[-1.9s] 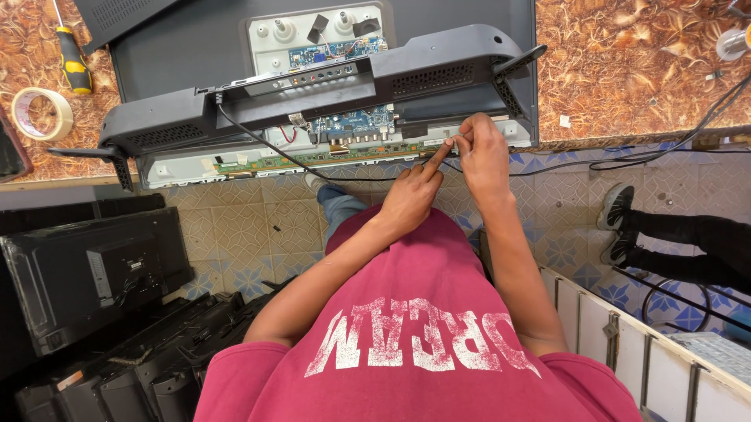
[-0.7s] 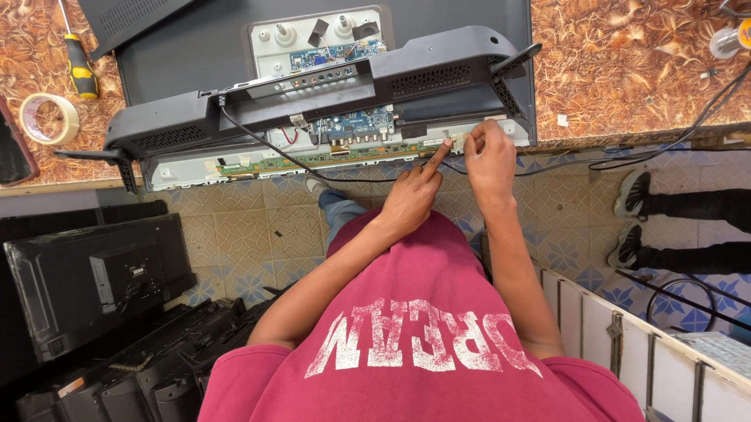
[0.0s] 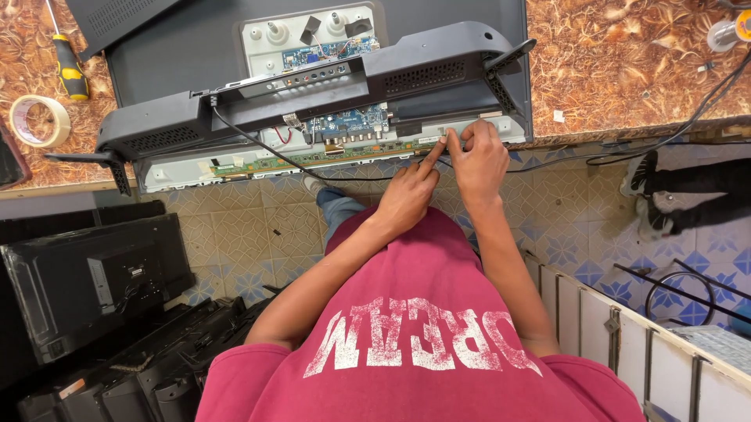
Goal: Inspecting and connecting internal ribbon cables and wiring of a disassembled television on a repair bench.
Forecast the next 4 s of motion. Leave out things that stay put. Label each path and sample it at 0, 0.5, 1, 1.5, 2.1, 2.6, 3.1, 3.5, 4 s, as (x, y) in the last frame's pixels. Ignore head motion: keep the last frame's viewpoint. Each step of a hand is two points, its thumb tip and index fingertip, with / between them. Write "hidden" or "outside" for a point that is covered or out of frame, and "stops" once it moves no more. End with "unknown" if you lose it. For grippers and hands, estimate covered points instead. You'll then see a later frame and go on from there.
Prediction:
small piece of masking tape: (451, 141) (452, 143) (453, 142) (453, 144) hidden hidden hidden (441, 179) (434, 186)
left hand: (427, 183)/(430, 180) (427, 183)/(427, 183) (427, 184)/(426, 187) (425, 185)/(426, 186) (425, 190)/(429, 183) (437, 195)/(433, 194) (444, 205)/(440, 203) (435, 197)/(438, 191) (430, 185)/(436, 178)
right hand: (452, 131)/(466, 140) (458, 130)/(469, 140) (457, 133)/(469, 140) (458, 144)/(468, 140) (451, 140)/(460, 142) (448, 140)/(454, 140) (447, 141)/(457, 144) (443, 176)/(441, 173) (433, 189)/(434, 177)

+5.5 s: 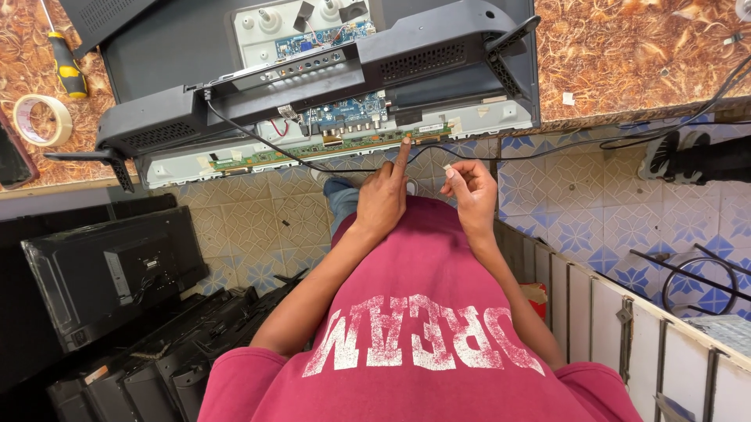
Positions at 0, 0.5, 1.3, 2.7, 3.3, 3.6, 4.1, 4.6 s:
small piece of masking tape: (449, 170) (450, 169) (452, 166) (459, 157) (456, 154) (465, 150) (477, 138) (475, 136)
left hand: (405, 178)/(407, 141) (406, 178)/(407, 141) (411, 174)/(411, 140) (425, 168)/(447, 132) (429, 169)/(446, 132) (430, 170)/(446, 132) (432, 174)/(443, 137) (431, 167)/(452, 134)
right hand: (450, 170)/(450, 170) (452, 168)/(451, 168) (453, 165)/(453, 165) (464, 154)/(463, 156) (460, 153)/(459, 155) (469, 149)/(467, 150) (481, 137)/(479, 137) (481, 134)/(478, 135)

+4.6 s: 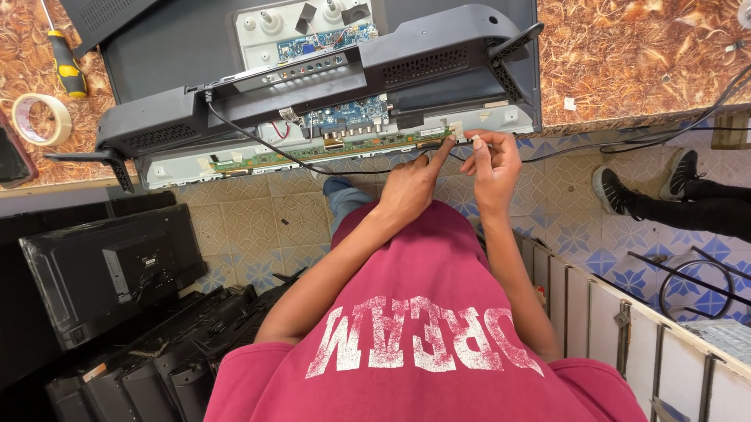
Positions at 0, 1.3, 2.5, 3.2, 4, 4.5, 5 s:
small piece of masking tape: (476, 141) (462, 140) (468, 165) (464, 153) (470, 148) (466, 149) (418, 175)
left hand: (432, 171)/(453, 139) (431, 176)/(446, 141) (438, 168)/(460, 136) (408, 178)/(409, 145) (408, 180)/(410, 146) (413, 181)/(418, 154) (416, 175)/(417, 173)
right hand: (482, 139)/(479, 140) (467, 140)/(465, 140) (474, 166)/(473, 165) (470, 151)/(466, 152) (472, 146)/(463, 144) (469, 148)/(467, 145) (421, 177)/(419, 174)

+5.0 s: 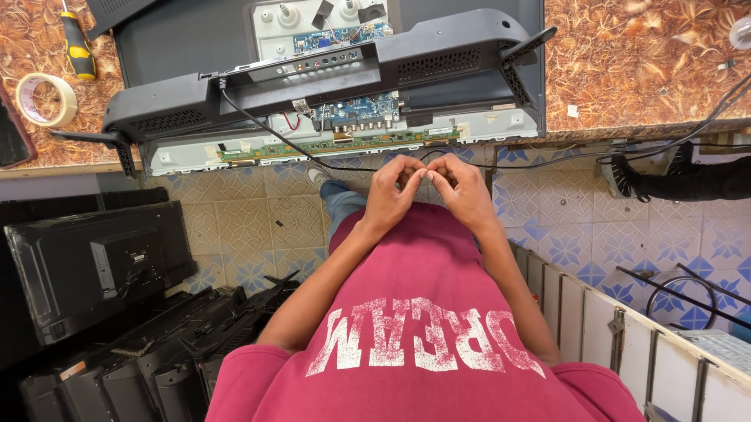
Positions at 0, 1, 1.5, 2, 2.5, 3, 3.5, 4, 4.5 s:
small piece of masking tape: (426, 171) (493, 124) (419, 139) (421, 154) (423, 159) (425, 159) (427, 160) (441, 158) (416, 150)
left hand: (425, 170)/(426, 169) (414, 173)/(413, 171) (416, 177)/(415, 177) (419, 158)/(398, 153) (423, 160)/(407, 161) (425, 161)/(409, 161) (424, 159)/(413, 165) (430, 166)/(413, 179) (407, 152)/(385, 151)
right hand: (429, 173)/(427, 171) (499, 119)/(499, 122) (423, 131)/(424, 129) (427, 149)/(427, 147) (428, 157)/(426, 155) (429, 159)/(427, 152) (430, 160)/(430, 159) (440, 159)/(439, 158) (434, 152)/(449, 129)

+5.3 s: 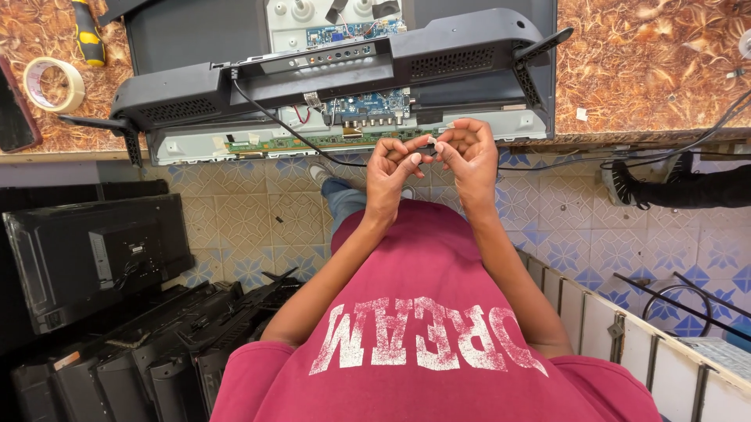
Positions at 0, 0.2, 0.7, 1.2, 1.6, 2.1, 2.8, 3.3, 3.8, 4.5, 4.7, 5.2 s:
small piece of masking tape: (431, 141) (431, 140) (455, 136) (471, 139) (451, 136) (431, 136) (424, 137) (423, 138) (425, 137) (428, 130) (427, 131) hidden
left hand: (418, 154)/(404, 150) (417, 155)/(404, 151) (419, 166)/(418, 160) (420, 169)/(427, 158) (419, 169)/(426, 159) (419, 168)/(426, 158) (417, 168)/(425, 158) (414, 170)/(424, 152) (418, 173)/(427, 158) stops
right hand: (436, 143)/(457, 124) (435, 143)/(454, 123) (460, 136)/(480, 119) (472, 136)/(491, 119) (452, 136)/(465, 113) (439, 130)/(428, 102) (433, 131)/(417, 94) (430, 131)/(424, 79) (432, 129)/(427, 78) (438, 126)/(432, 79) stops

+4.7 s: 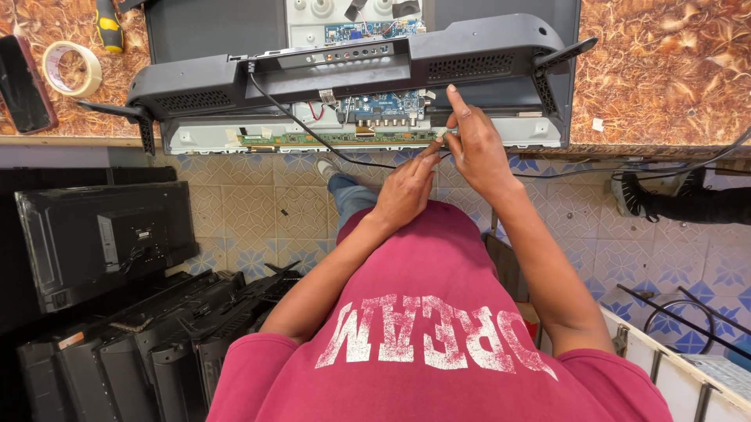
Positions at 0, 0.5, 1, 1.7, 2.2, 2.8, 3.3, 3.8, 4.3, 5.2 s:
right hand: (451, 132)/(452, 88) (448, 131)/(453, 84) (450, 133)/(446, 87) (447, 127)/(440, 88) (443, 125)/(450, 76) (443, 128)/(441, 81) (446, 128)/(440, 79) (447, 124)/(447, 81) (489, 149)/(497, 121) (487, 151)/(484, 132)

